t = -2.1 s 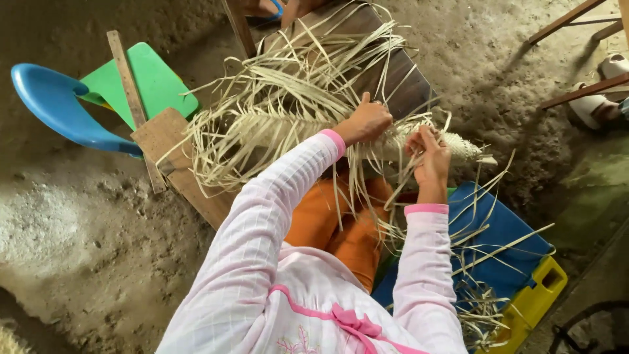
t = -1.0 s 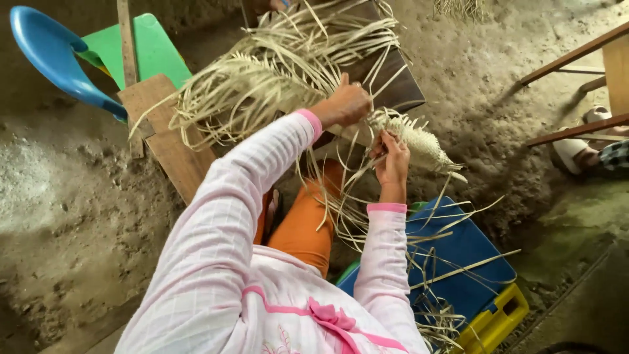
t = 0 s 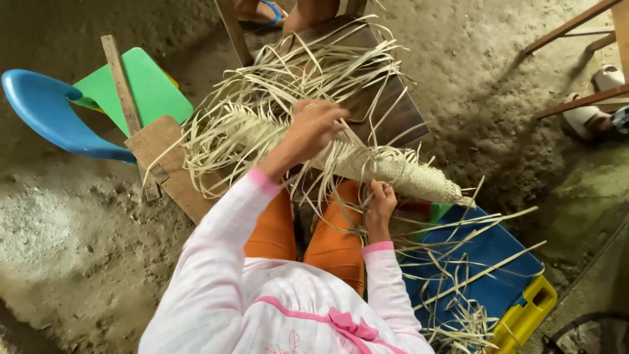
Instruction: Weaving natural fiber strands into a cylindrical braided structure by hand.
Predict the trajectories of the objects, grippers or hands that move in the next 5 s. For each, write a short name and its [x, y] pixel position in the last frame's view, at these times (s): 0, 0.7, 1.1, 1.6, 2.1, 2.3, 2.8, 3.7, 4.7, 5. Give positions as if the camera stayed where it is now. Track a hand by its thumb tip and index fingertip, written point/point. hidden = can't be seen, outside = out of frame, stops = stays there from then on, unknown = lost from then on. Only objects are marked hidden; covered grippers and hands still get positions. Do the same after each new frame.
woven straw tube with loose strands on a wooden core: [332, 154] [334, 164] [329, 157] [325, 160] [326, 159] [341, 153] [323, 155] [331, 169] [339, 166] [340, 169]
left hand: [343, 131]/[348, 118] [255, 141]/[255, 150] [246, 156]/[248, 154] [248, 177]/[244, 180] [276, 172]/[263, 158] [346, 142]/[344, 138] [294, 210]/[288, 201] [294, 218]/[287, 211] [362, 158]/[360, 158] [363, 164]/[360, 163]
right hand: [376, 179]/[379, 183] [399, 173]/[396, 177] [396, 155]/[395, 165] [388, 160]/[376, 175] [378, 174]/[375, 176] [366, 170]/[363, 172] [371, 176]/[372, 176] [359, 189]/[360, 197] [365, 180]/[361, 181] [365, 176]/[355, 178]

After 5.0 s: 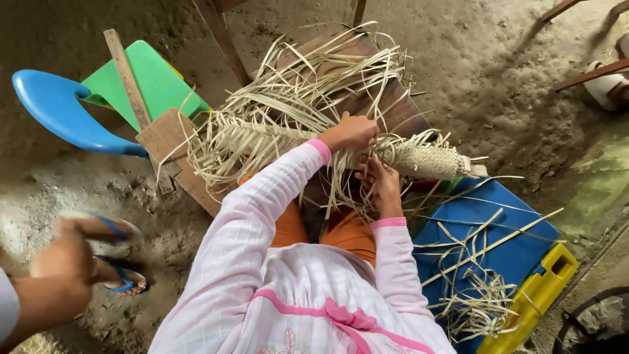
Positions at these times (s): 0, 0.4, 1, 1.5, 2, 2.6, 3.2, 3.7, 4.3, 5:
right hand: [375, 156]/[365, 159] [392, 151]/[388, 153] [383, 141]/[387, 141] [386, 137]/[392, 139] [392, 137]/[399, 140] [383, 150]/[388, 152] [392, 152]/[400, 143] [375, 154]/[367, 157] [414, 140]/[410, 141] [388, 147]/[387, 146]

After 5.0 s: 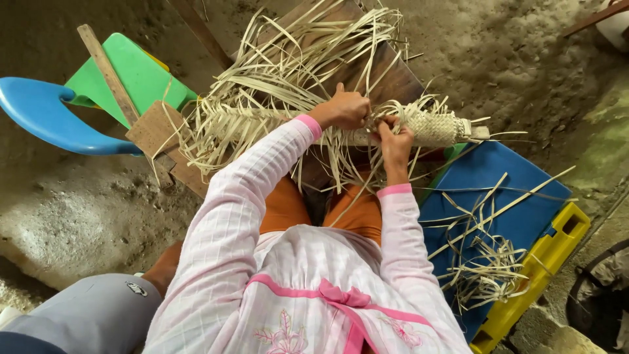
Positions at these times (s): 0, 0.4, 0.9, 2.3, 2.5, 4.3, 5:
right hand: [377, 121]/[375, 120] [360, 135]/[362, 132] [372, 130]/[370, 137] [378, 130]/[378, 131] [364, 136]/[365, 135] outside/[607, 314] [363, 134]/[412, 102]

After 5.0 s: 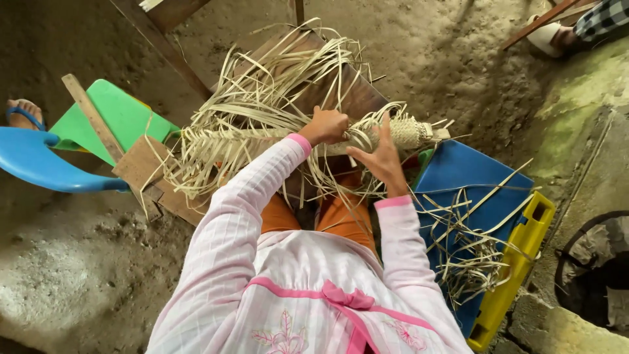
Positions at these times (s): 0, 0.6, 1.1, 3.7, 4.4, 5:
woven straw tube with loose strands on a wooden core: [319, 142] [319, 140] [333, 140] [329, 137] stops
left hand: [349, 140]/[341, 134] [342, 139]/[341, 136] [359, 134]/[353, 134] [372, 57]/[367, 53] [303, 253]/[308, 249] [311, 228]/[316, 225]
right hand: [347, 146]/[387, 113] [363, 140]/[362, 139] [379, 142]/[380, 144] [365, 154]/[356, 150] [352, 255]/[354, 250] [374, 214]/[382, 218]

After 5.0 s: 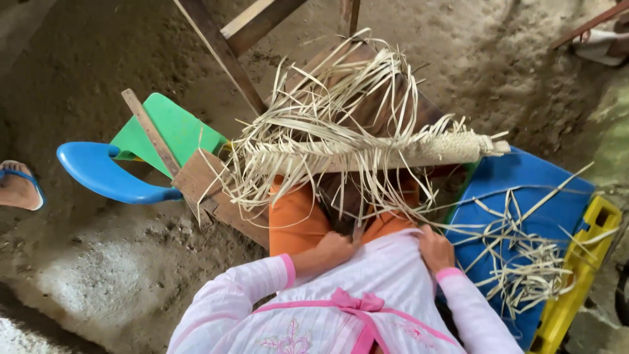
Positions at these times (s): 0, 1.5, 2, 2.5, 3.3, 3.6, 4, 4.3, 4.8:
right hand: [414, 231]/[422, 235] [392, 146]/[388, 143] [390, 150]/[389, 151] [391, 144]/[401, 144] [385, 148]/[391, 146] [395, 140]/[394, 139] [435, 123]/[434, 118] [440, 117]/[460, 101] [364, 170]/[368, 162]

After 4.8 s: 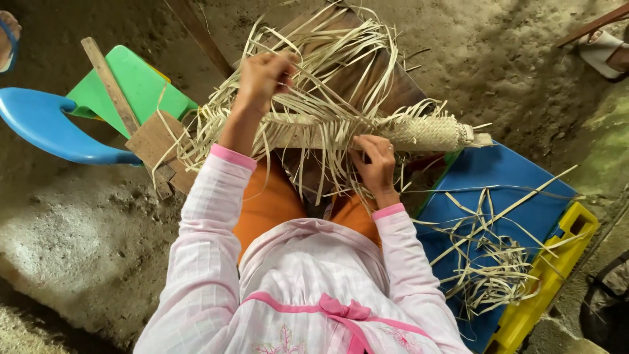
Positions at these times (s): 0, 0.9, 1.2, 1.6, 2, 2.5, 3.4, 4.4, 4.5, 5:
left hand: [291, 55]/[294, 61] [376, 133]/[374, 126] [350, 111]/[345, 109] [267, 45]/[257, 41] [356, 95]/[347, 102] [365, 118]/[359, 109] [355, 117]/[354, 113] [347, 108]/[348, 114] [349, 107]/[349, 114] [363, 117]/[352, 115]
right hand: [351, 147]/[356, 139] [367, 135]/[373, 130] [370, 131]/[372, 132] [371, 133]/[372, 132] [370, 127]/[372, 122] [348, 139]/[348, 137] [377, 135]/[386, 130] [361, 115]/[366, 114] [359, 118]/[364, 117] [354, 129]/[356, 123]

